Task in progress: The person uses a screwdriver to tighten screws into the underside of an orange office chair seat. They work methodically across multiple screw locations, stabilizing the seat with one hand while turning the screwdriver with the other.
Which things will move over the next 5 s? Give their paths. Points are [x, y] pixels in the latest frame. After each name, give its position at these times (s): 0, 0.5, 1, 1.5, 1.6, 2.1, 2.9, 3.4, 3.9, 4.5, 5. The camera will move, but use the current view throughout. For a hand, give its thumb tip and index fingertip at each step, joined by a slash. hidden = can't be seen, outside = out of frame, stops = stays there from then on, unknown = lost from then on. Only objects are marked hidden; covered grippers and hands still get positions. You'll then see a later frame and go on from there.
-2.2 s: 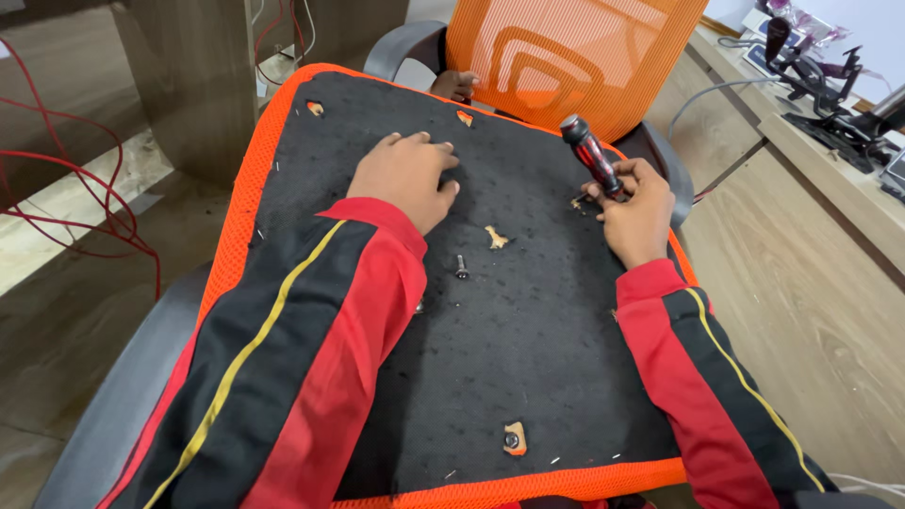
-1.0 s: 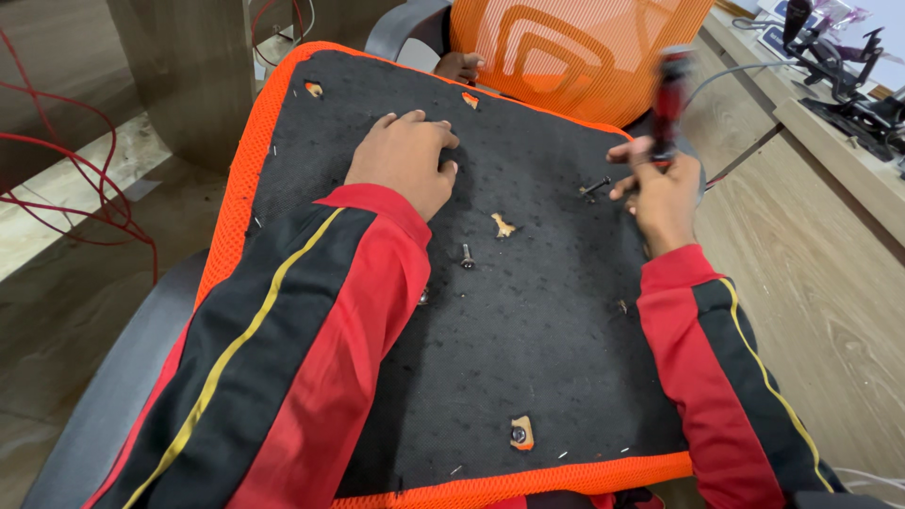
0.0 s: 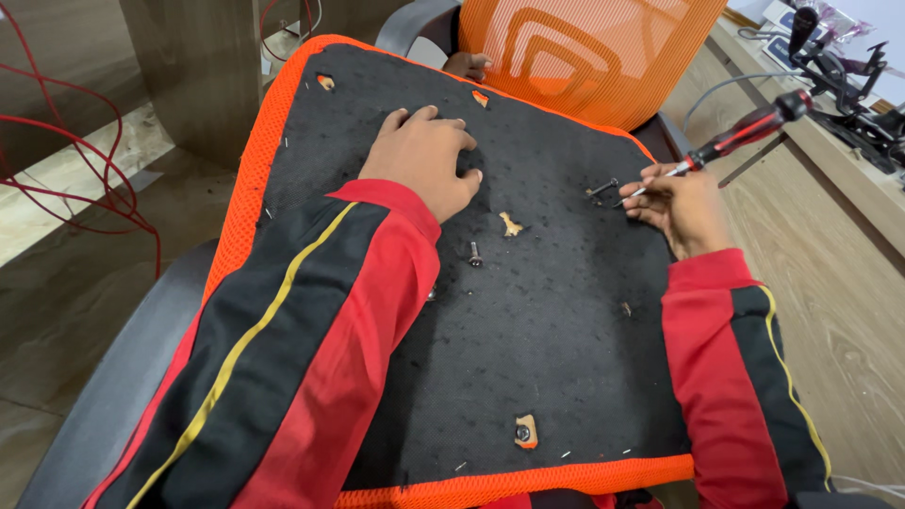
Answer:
red and black screwdriver: [710, 153] [737, 128] [737, 116] [742, 116] [743, 118] [738, 119] [740, 119] [722, 101] [718, 97] [706, 89] [710, 91]
left hand: [472, 176]/[466, 152] [471, 170]/[469, 148] [470, 169]/[468, 148] [548, 210]/[551, 177] [579, 240]/[578, 187] [601, 254]/[593, 176] [615, 251]/[599, 181] stops
right hand: [652, 177]/[647, 173] [665, 147]/[667, 147] [660, 147]/[660, 146] [659, 145]/[662, 143] [660, 146]/[662, 143] [658, 147]/[660, 144] [662, 145]/[660, 142] [648, 141]/[651, 136] [648, 137]/[644, 127] [642, 128]/[644, 129] [643, 131]/[639, 121]

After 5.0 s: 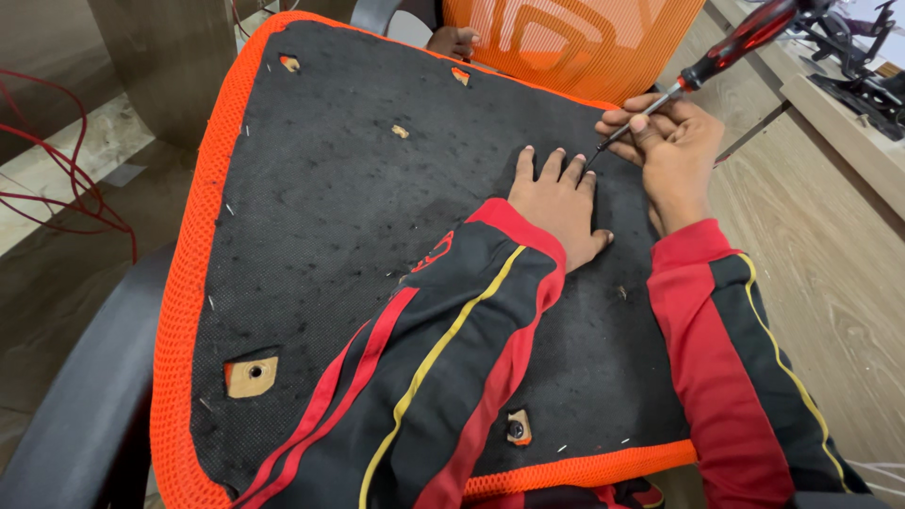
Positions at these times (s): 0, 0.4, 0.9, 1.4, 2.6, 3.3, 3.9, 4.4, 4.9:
red and black screwdriver: [704, 71] [706, 70] [686, 68] [682, 67] [693, 69] [695, 67] [696, 68] [696, 73] [677, 73]

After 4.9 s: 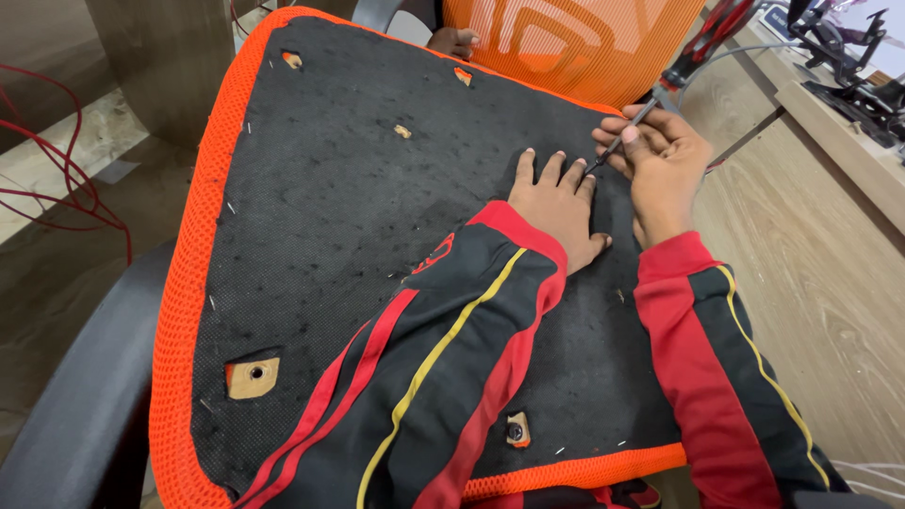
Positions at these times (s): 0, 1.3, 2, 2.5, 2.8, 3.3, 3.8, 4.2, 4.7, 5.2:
red and black screwdriver: [677, 78] [674, 77] [685, 80] [686, 73] [692, 80] [689, 78] [683, 75] [695, 85] stops

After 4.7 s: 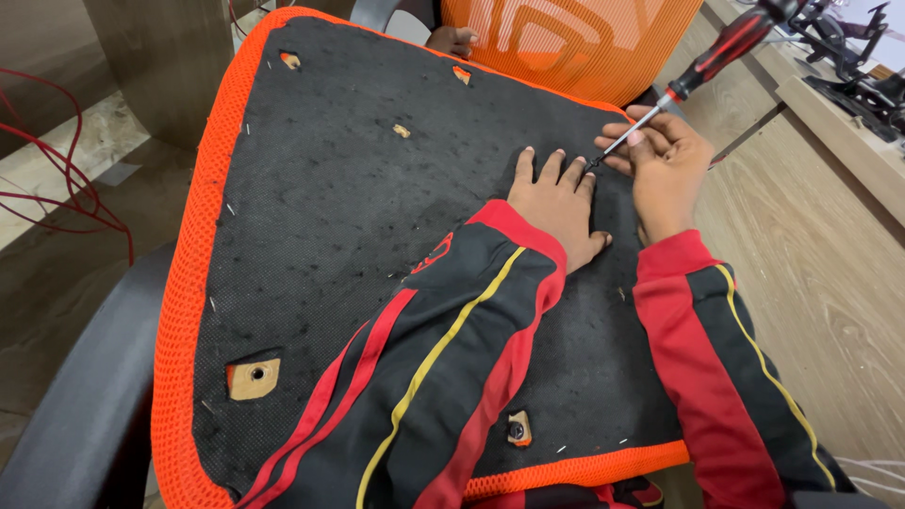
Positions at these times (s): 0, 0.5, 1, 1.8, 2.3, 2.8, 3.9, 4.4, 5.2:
red and black screwdriver: [690, 81] [687, 87] [680, 79] [682, 84] [677, 81] [669, 81] [678, 83] [671, 82] [665, 78]

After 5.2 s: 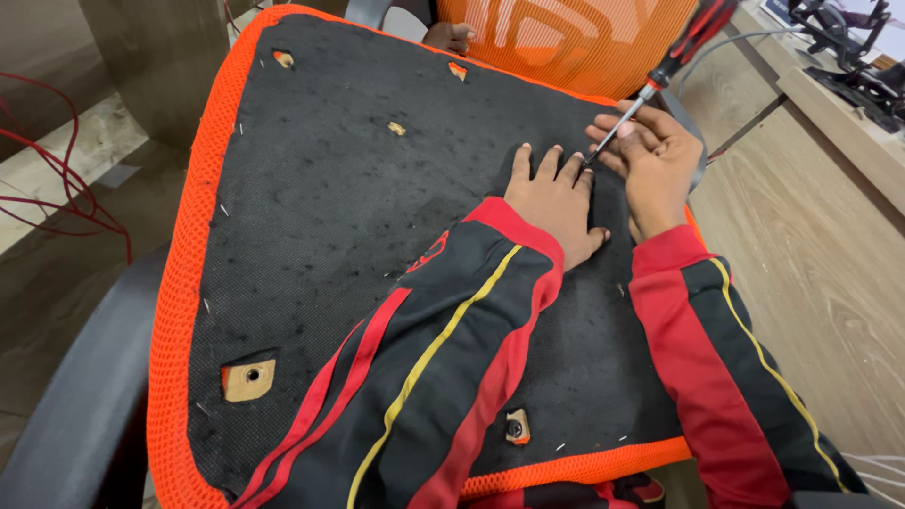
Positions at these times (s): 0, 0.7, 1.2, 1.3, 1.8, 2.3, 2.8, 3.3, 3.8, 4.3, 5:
red and black screwdriver: [663, 73] [660, 76] [672, 80] [676, 82] [676, 87] [664, 85] [662, 79] [660, 82] [663, 81] [657, 78] [660, 74]

